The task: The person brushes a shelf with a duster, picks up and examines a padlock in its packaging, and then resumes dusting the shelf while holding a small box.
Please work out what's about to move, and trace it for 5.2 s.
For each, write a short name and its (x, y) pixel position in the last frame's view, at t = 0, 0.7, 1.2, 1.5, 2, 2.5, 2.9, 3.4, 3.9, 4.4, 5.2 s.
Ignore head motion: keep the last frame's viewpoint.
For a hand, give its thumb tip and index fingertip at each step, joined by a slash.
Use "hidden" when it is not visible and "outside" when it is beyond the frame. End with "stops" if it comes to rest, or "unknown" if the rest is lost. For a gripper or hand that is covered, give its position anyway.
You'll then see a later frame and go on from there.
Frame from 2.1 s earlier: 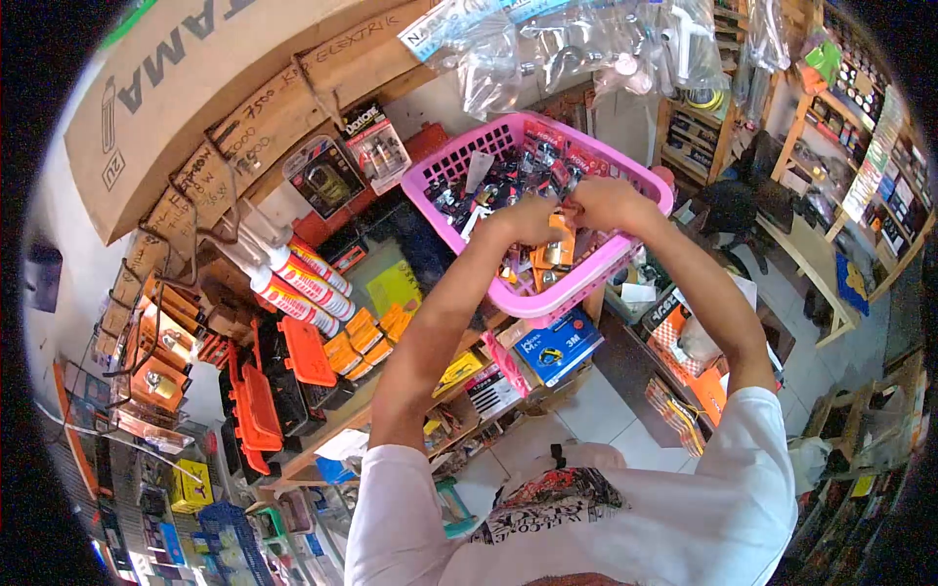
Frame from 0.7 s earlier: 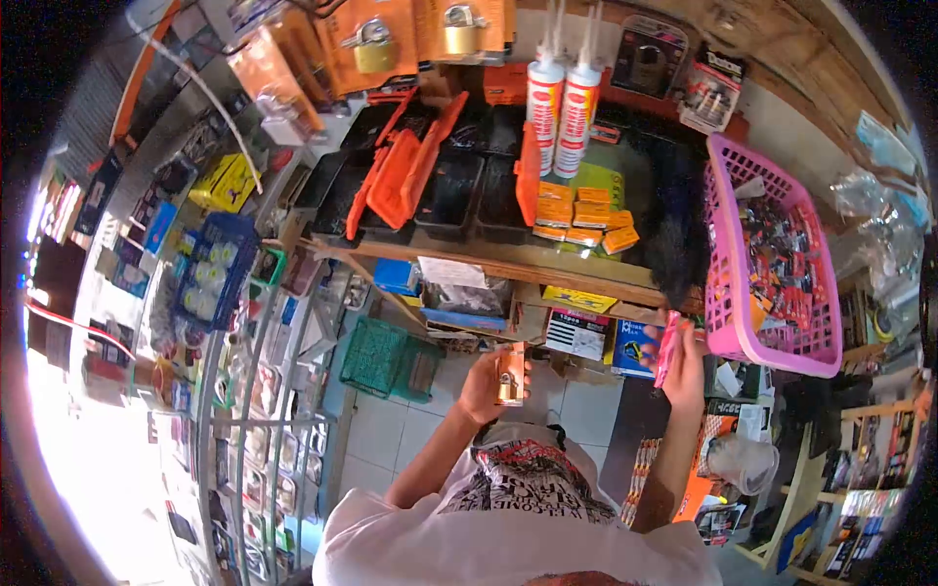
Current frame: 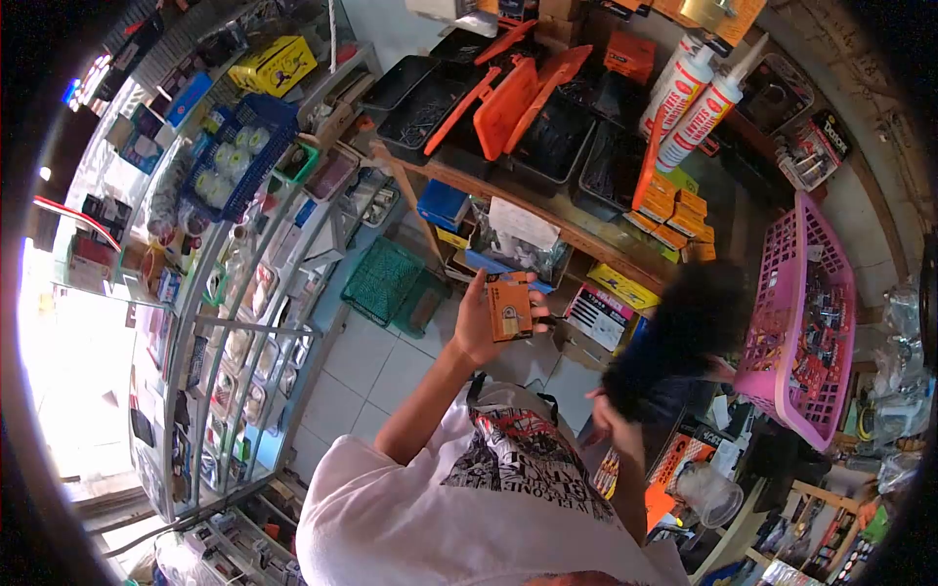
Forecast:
brass padlock on orange card: (509, 311) (475, 295) (450, 283) (449, 288) (448, 296) (445, 294) (442, 293) (438, 291) hidden hidden (457, 260)
black feather duster with pink handle: (667, 349) (504, 336) (475, 351) (484, 330) (503, 317) (495, 323) (488, 323) (500, 320) (498, 321) (500, 320) (492, 334)
left hand: (482, 268)/(535, 274) (425, 265)/(476, 258) (417, 262)/(465, 249) (418, 262)/(463, 251) (426, 261)/(471, 251) (424, 263)/(469, 251) (413, 260)/(463, 248) (413, 255)/(461, 244) (414, 251)/(459, 238) (420, 245)/(465, 234) (420, 238)/(466, 228)
right hand: (599, 400)/(591, 398) (552, 405)/(548, 401) (543, 397)/(547, 409) (544, 390)/(545, 403) (546, 392)/(548, 405) (542, 395)/(548, 409) (540, 393)/(547, 407) (546, 396)/(551, 409) (548, 392)/(556, 405) (551, 389)/(557, 400) (552, 388)/(557, 386)

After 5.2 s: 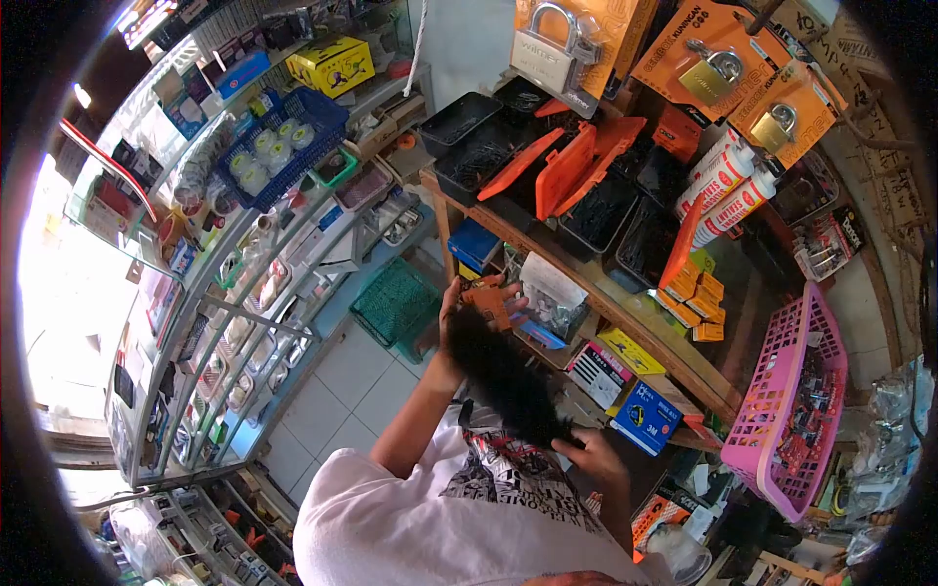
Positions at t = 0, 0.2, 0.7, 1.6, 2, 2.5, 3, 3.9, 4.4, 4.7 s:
brass padlock on orange card: (488, 306) (475, 298) (468, 302) (476, 305) (473, 284) (476, 272) (524, 323) (522, 344) (526, 348) (549, 335)
black feather duster with pink handle: (507, 381) (517, 364) (524, 356) (502, 378) (504, 364) (512, 348) (662, 336) (748, 297) (744, 312) (744, 312)
left hand: (456, 278)/(502, 278) (453, 279)/(499, 276) (454, 281)/(496, 277) (446, 281)/(492, 280) (445, 273)/(489, 273) (454, 263)/(495, 260) (503, 283)/(541, 290) (514, 311)/(529, 315) (511, 313)/(534, 327) (548, 310)/(559, 304)
right hand: (553, 439)/(557, 437) (555, 437)/(559, 437) (557, 429)/(558, 434) (548, 443)/(548, 438) (552, 428)/(548, 424) (554, 414)/(554, 413) (654, 435)/(647, 439) (730, 377)/(744, 350) (732, 391)/(771, 367) (631, 419)/(652, 376)

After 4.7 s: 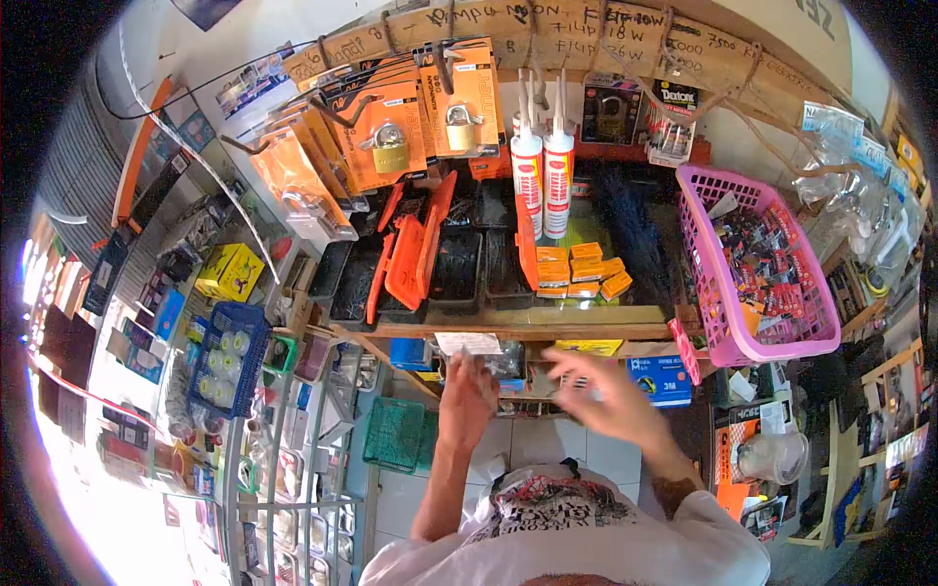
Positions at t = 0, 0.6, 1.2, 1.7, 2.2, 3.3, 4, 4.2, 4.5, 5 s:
brass padlock on orange card: (472, 384) (471, 222) (452, 157) (467, 116) stops
brass padlock on orange card: (750, 319) (750, 319) (750, 319) (750, 319) (750, 319) (797, 293) (597, 442) (581, 438) (552, 434) (533, 433)
left hand: (458, 367)/(465, 357) (466, 265)/(408, 181) (472, 192)/(418, 111) (497, 160)/(456, 97) (544, 238)/(486, 170) (570, 443)/(570, 420) (598, 420)/(623, 438) (578, 415)/(604, 430) (544, 410)/(570, 417) (517, 410)/(541, 415)
right hand: (560, 403)/(553, 361) (493, 257)/(474, 240) (473, 161)/(470, 181) (529, 279)/(533, 213) (742, 385)/(732, 353) (821, 298)/(823, 304) (669, 387)/(676, 356) (665, 367)/(681, 329) (670, 342)/(680, 303) (670, 339)/(682, 307)

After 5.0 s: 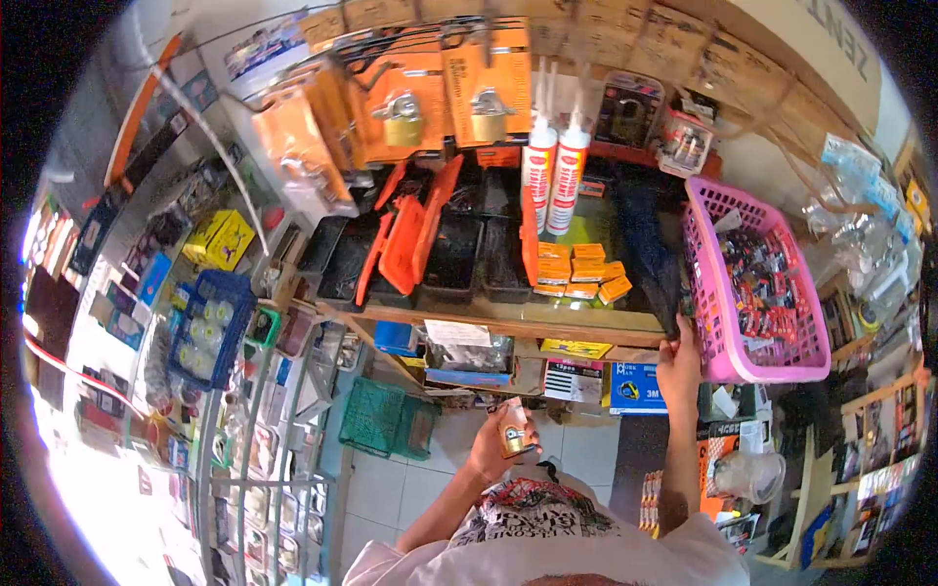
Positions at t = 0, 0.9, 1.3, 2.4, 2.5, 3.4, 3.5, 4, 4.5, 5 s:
black feather duster with pink handle: (651, 252) (405, 442) (360, 471) (363, 454) (360, 447) (357, 455) (351, 421) (357, 443) (366, 450) (351, 436)
brass padlock on orange card: (516, 431) (318, 424) (285, 468) hidden hidden (276, 440) (279, 447) (274, 444) stops
left hand: (503, 406)/(527, 414) (298, 432)/(320, 406) (271, 479)/(280, 452) (267, 457)/(278, 428) (261, 460)/(268, 431) (253, 450)/(263, 419) (257, 451)/(267, 418) (255, 450)/(265, 421) (254, 449)/(260, 427) (262, 443)/(274, 427)
right hand: (664, 349)/(679, 318) (478, 455)/(493, 461) (416, 463)/(437, 467) (441, 457)/(434, 450) (441, 454)/(428, 437) (433, 448)/(423, 439) (431, 446)/(422, 437) (435, 450)/(434, 447) (447, 453)/(439, 442) (441, 459)/(429, 444)

